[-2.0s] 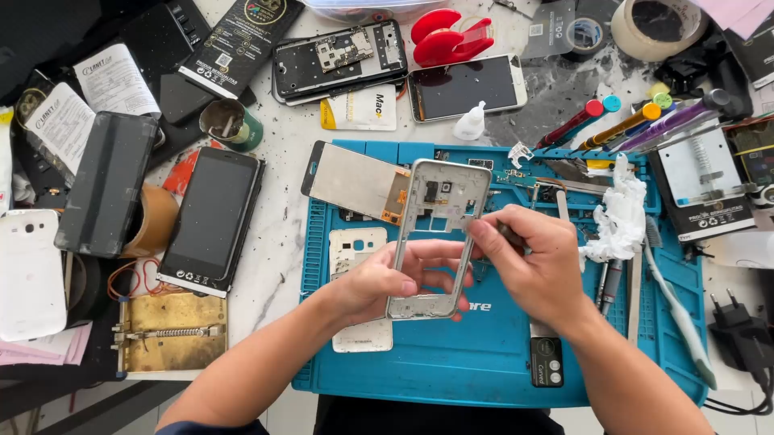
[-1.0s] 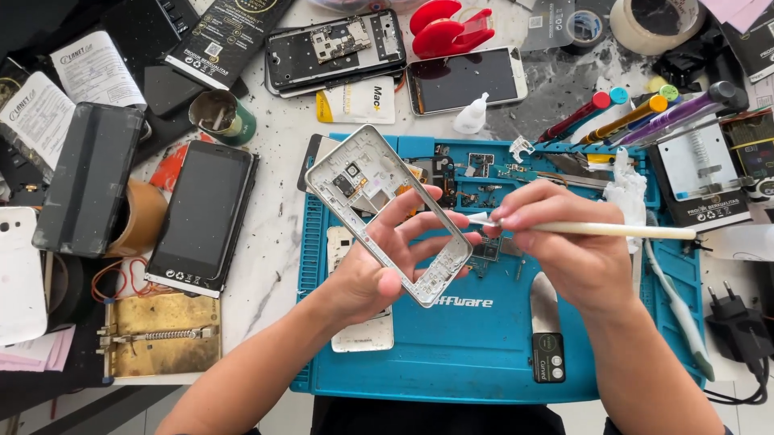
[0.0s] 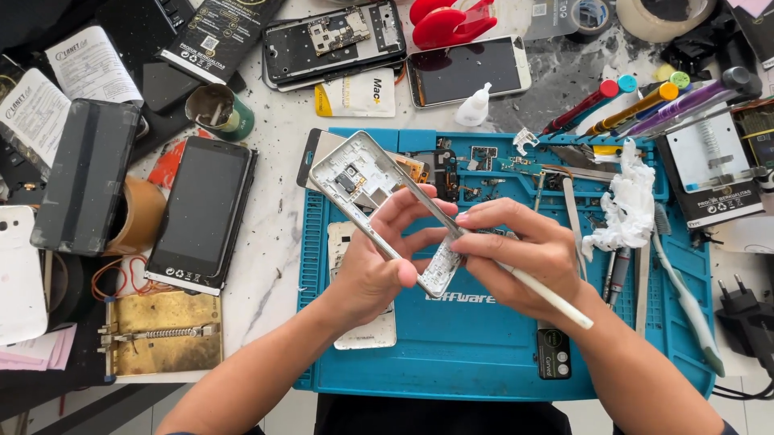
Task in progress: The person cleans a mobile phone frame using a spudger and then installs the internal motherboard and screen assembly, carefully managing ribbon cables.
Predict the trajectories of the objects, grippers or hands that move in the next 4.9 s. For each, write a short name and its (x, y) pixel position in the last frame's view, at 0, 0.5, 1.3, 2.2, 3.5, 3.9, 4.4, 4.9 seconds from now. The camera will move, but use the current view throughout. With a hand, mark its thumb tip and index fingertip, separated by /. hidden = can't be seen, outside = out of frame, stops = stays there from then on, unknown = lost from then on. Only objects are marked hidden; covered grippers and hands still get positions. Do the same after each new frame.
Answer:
silver phone housing frame: (387, 214) (414, 233) (416, 248) (419, 251) (438, 232) (445, 250) (448, 259) (432, 280)
cream-handled craft knife: (522, 277) (523, 274) (531, 290) (524, 282) (577, 228) (582, 222) (587, 225) (550, 218)
left hand: (405, 273)/(436, 192) (426, 315)/(456, 218) (435, 345)/(455, 239) (451, 347)/(455, 244) (399, 247)/(485, 247) (394, 226)/(496, 283) (405, 230)/(500, 289) (398, 208)/(484, 238)
right hand: (461, 243)/(452, 247) (467, 235)/(454, 243) (471, 240)/(457, 249) (464, 236)/(457, 243) (520, 188)/(525, 190) (511, 194)/(538, 185) (514, 194)/(540, 193) (522, 193)/(527, 140)

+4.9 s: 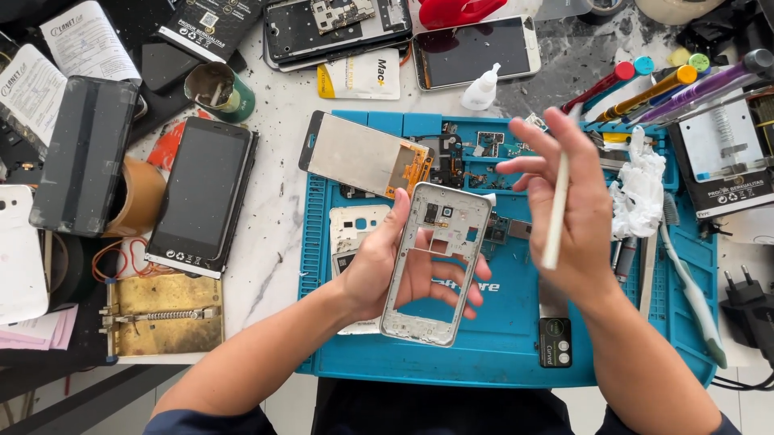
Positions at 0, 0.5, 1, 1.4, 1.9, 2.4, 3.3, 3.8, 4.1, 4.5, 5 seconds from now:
silver phone housing frame: (435, 265) (434, 269) (438, 291) (445, 267) (456, 212) (499, 172) (484, 200) (494, 193) (438, 247) (429, 238) (447, 255)
cream-handled craft knife: (559, 203) (557, 187) (493, 184) (522, 168) (572, 140) (570, 144) (568, 152) (540, 179) (524, 195) (568, 157) (569, 166)
left hand: (403, 190)/(490, 223) (407, 193)/(491, 230) (440, 217)/(500, 264) (435, 211)/(500, 235) (384, 200)/(480, 194) (397, 186)/(437, 173) (398, 190)/(426, 205) (387, 188)/(457, 258) (437, 224)/(490, 248) (438, 246)/(452, 183) (459, 257)/(453, 166)
right hand: (531, 177)/(538, 121) (541, 179)/(510, 179) (459, 225)/(459, 215) (486, 192)/(496, 193) (531, 160)/(533, 178) (591, 143)/(588, 159) (532, 227)/(529, 206) (566, 161)/(554, 178) (494, 194)/(480, 177) (564, 169)/(562, 140) (593, 170)/(589, 152)

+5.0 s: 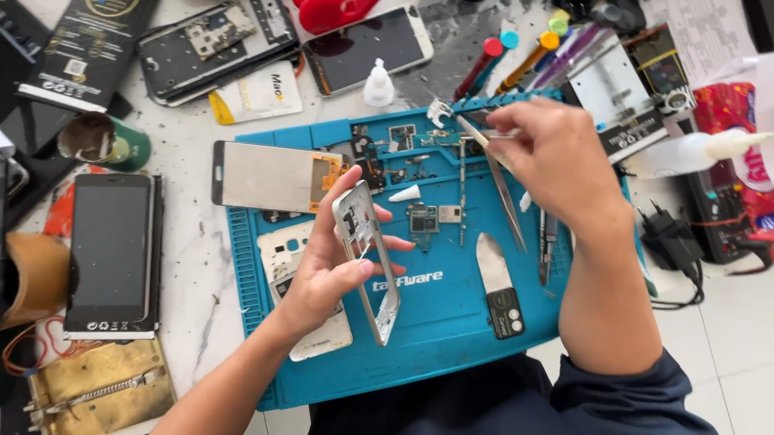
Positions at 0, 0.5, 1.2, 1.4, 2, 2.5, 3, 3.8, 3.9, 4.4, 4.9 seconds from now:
silver phone housing frame: (366, 261) (369, 259) (359, 266) (354, 264) (357, 263) (350, 261) (348, 271) (357, 280) stops
grey-green toothbrush: (647, 275) (647, 275) (445, 289) (445, 254) (436, 276) (437, 276) (390, 266) (380, 271) (378, 294) (383, 281) (399, 295)
left hand: (375, 261)/(355, 170) (374, 257)/(358, 167) (348, 228)/(386, 188) (345, 223)/(380, 184) (347, 220)/(384, 187) (311, 208)/(357, 179) (296, 211)/(351, 192) (315, 213)/(376, 203) (316, 213)/(376, 206) (316, 220)/(377, 209) (307, 221)/(368, 206)
right hand: (495, 142)/(489, 126) (604, 195)/(615, 168) (491, 276)/(460, 263) (488, 240)/(456, 238) (484, 280)/(451, 258) (478, 294)/(461, 266) (434, 269)/(411, 245) (415, 297)/(397, 261) (412, 314)/(392, 280) (419, 299)/(404, 269) (436, 312)/(416, 288)

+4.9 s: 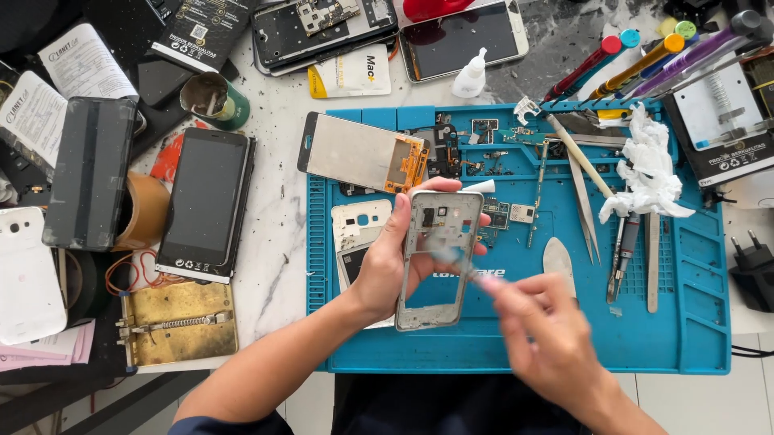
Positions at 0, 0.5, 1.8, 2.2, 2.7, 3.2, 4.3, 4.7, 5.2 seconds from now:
silver phone housing frame: (439, 260) (436, 257) (392, 216) (359, 199) (316, 206) (293, 182) (291, 205) (271, 164) (281, 185)
grey-green toothbrush: (484, 280) (479, 302) (582, 250) (687, 239) (669, 218) stops
phone screen with orange ribbon cable: (363, 152) (363, 152) (363, 152) (363, 152) (363, 152) (363, 152) (394, 129) (484, 123) (526, 111)
left hand: (403, 196)/(460, 190) (395, 191)/(457, 182) (327, 176)/(385, 140) (312, 175)/(320, 134) (325, 221)/(272, 185) (263, 159)/(240, 112) (227, 159)/(310, 114) (271, 132)/(200, 65) (277, 167)/(238, 112)
right hand: (504, 308)/(490, 280) (501, 322)/(482, 294) (603, 281)/(597, 258) (681, 239)/(684, 211) (686, 231)/(647, 208) (499, 208)/(467, 199) (428, 171)/(431, 103) (540, 168)/(505, 143) (583, 171)/(535, 137)

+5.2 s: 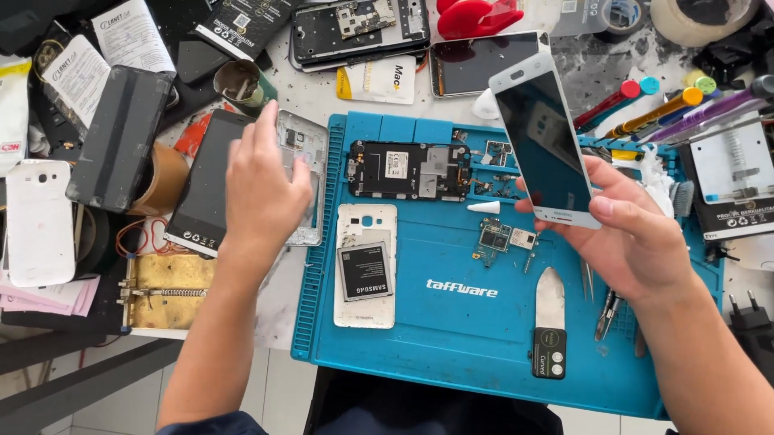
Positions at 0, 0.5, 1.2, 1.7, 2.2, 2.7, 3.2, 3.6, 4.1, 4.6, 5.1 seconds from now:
silver phone housing frame: (299, 176) (269, 127) (301, 179) stops
phone screen with orange ribbon cable: (544, 141) (549, 138) (546, 143) (529, 157) (530, 158) (511, 165) (483, 174) (447, 160) (417, 147) stops
black and grey phone inner chassis: (409, 170) (409, 170) (409, 170) (422, 170) (412, 177) (387, 191) (378, 199) (401, 208) (416, 216) (421, 184) (450, 206)
left hand: (297, 159)/(270, 102) (373, 160)/(344, 102) (443, 214)/(444, 138) (433, 201)/(437, 138) (426, 210)/(433, 150) (412, 221)/(419, 197) (403, 231)/(415, 212) (426, 238)/(433, 195) (453, 237)/(446, 188) (391, 143)/(459, 154) (417, 170)/(470, 175)
right hand: (591, 208)/(550, 167) (589, 206)/(559, 162) (585, 210)/(555, 166) (542, 230)/(605, 162) (536, 223)/(606, 161) (519, 221)/(566, 162) (492, 225)/(528, 170) (482, 203)/(469, 169) (471, 229)/(477, 219) (465, 243)/(452, 232) (471, 213)/(475, 199)

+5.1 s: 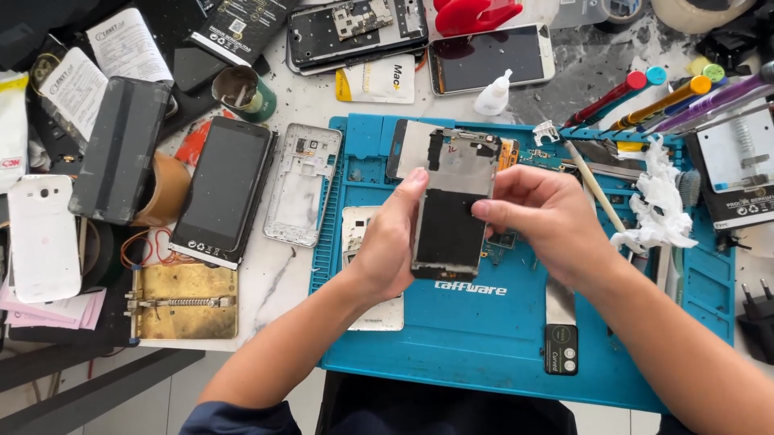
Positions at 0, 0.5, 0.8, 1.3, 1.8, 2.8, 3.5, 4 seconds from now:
black and grey phone inner chassis: (455, 204) (482, 183) (463, 164) (448, 158) (453, 191) (480, 169) (467, 153) (467, 152)
left hand: (421, 170)/(474, 172) (468, 220)/(474, 173) (457, 201)/(457, 157) (447, 198)/(446, 163) (468, 228)/(447, 228) (409, 211)/(423, 197) (332, 207)/(286, 171) (330, 199)/(308, 179)
right hand: (476, 211)/(480, 196) (514, 180)/(506, 186) (486, 226)/(482, 217) (494, 223)/(484, 195) (493, 219)/(496, 213) (486, 230)/(491, 231) (497, 216)/(492, 200) (498, 216)/(492, 199)

